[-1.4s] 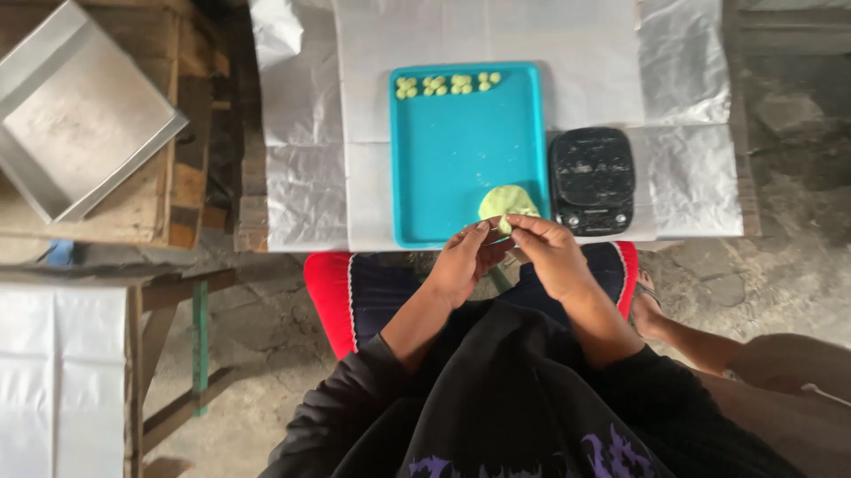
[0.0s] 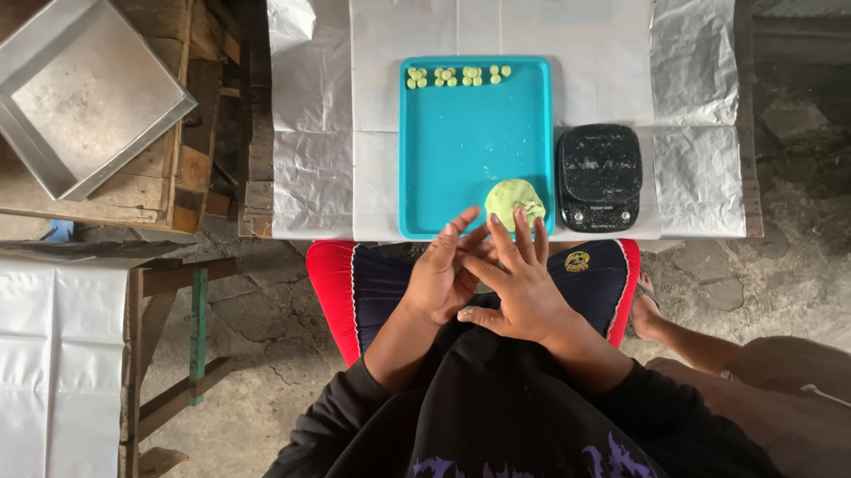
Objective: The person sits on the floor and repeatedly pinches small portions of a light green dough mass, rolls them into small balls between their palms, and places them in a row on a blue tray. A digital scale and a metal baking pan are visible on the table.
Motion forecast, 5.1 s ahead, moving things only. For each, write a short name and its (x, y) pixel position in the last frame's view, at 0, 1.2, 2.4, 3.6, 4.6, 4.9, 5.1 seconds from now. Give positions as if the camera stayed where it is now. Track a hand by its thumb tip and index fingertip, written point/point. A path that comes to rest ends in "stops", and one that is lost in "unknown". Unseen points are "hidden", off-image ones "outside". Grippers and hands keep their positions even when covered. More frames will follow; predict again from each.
small green dough ball: hidden hidden hidden (505, 109) (504, 85) stops
left hand: (449, 227)/(475, 210) (434, 235)/(490, 215) (433, 191)/(499, 180) (460, 243)/(483, 250) (468, 252)/(477, 254) stops
right hand: (452, 318)/(461, 258) (451, 276)/(480, 197) (443, 292)/(463, 198) (504, 115)/(507, 106) (499, 90)/(510, 81) stops

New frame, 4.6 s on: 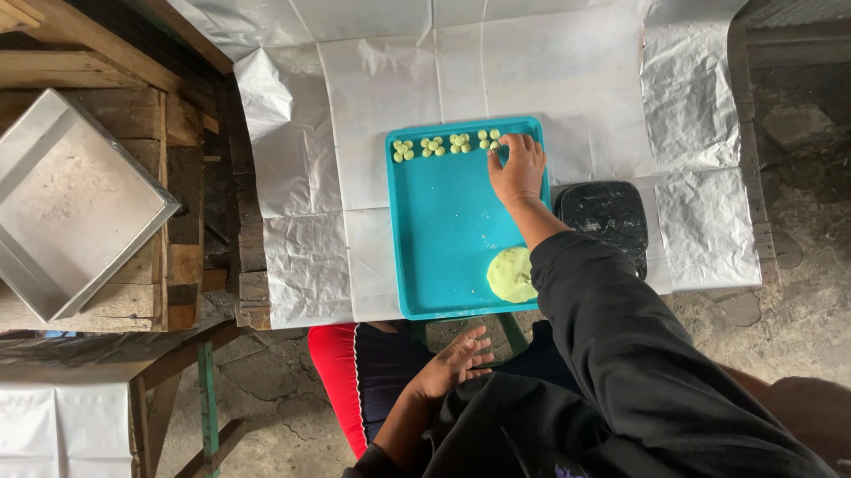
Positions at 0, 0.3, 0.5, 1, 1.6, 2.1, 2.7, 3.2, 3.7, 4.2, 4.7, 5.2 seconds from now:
light green dough mass: (512, 275) (512, 275) (512, 275) (512, 275) (526, 264) (525, 276) (519, 274) stops
small green dough ball: hidden hidden hidden hidden hidden (603, 245) (576, 261) (511, 318) (465, 362) (463, 346) hidden hidden
left hand: (475, 339)/(484, 327) (473, 342)/(482, 329) (474, 342)/(483, 328) (479, 340)/(488, 327) (534, 296)/(536, 256) (545, 297)/(531, 253) (526, 309)/(525, 266) (484, 296)/(506, 274) (424, 324)/(485, 296) (438, 317)/(471, 302) (481, 349)/(491, 323) (461, 441)/(473, 354)
right hand: (490, 150)/(500, 140) (495, 148)/(499, 145) (495, 146)/(497, 143) (516, 167)/(512, 166) (537, 282)/(539, 277) (587, 262)/(599, 239) (581, 264)/(577, 256) (514, 318)/(512, 305) (485, 378)/(465, 349) (468, 407)/(469, 370) (504, 383)/(495, 332) outside/(503, 369)

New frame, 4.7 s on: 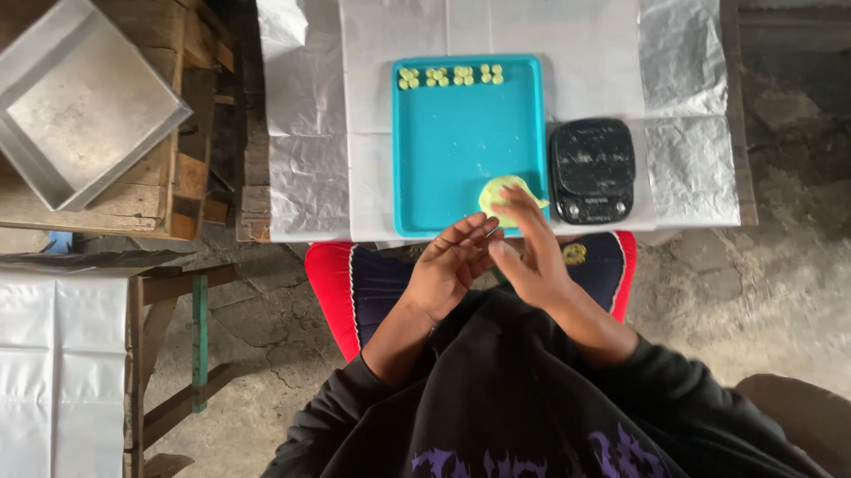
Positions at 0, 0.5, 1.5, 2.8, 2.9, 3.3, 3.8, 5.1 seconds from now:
left hand: (471, 240)/(481, 216) (448, 264)/(462, 201) (442, 253)/(466, 248) (458, 264)/(470, 266) stops
right hand: (490, 252)/(484, 212) (484, 286)/(490, 180) (506, 118)/(518, 99) (508, 67)/(516, 44) (509, 69)/(512, 52) (501, 81)/(504, 63) (497, 86)/(503, 75) (506, 82)/(487, 67)

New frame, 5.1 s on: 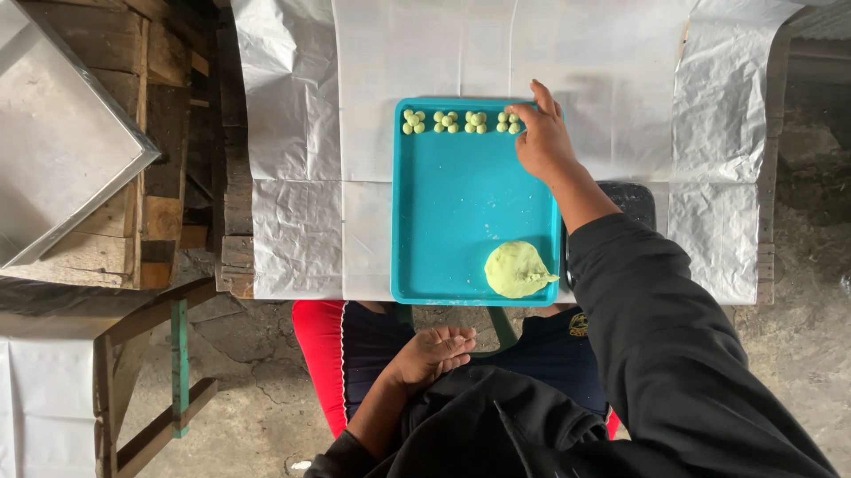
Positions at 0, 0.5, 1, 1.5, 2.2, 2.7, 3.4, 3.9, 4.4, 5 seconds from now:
small green dough ball: hidden hidden hidden hidden hidden hidden (467, 376) (472, 352) (522, 138) (511, 121)
left hand: (461, 340)/(473, 335) (458, 331)/(470, 325) (483, 341)/(483, 292) (444, 352)/(514, 312) (449, 331)/(514, 309) (459, 341)/(538, 331) (431, 321)/(510, 316) (433, 293)/(503, 284) (452, 295)/(475, 290) (450, 294)/(478, 296)
right hand: (528, 132)/(507, 112) (507, 175)/(518, 181) (473, 380)/(502, 291) (469, 466)/(502, 371) (441, 472)/(465, 401) (456, 441)/(484, 369) (511, 391)/(514, 323) (469, 355)/(471, 342) (519, 145)/(523, 136) (507, 130)/(512, 114)

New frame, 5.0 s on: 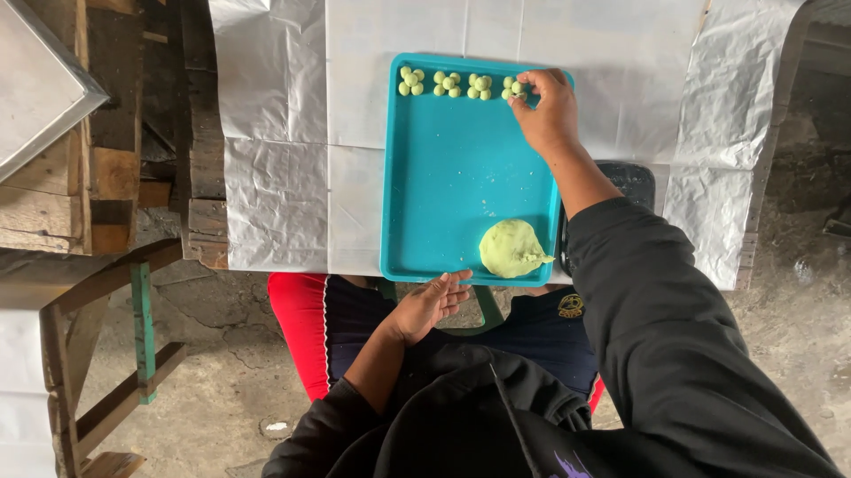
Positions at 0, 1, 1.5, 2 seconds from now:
right hand: (511, 98)/(519, 80) (547, 105)/(547, 99) (485, 271)/(500, 220) (500, 261)/(511, 222)

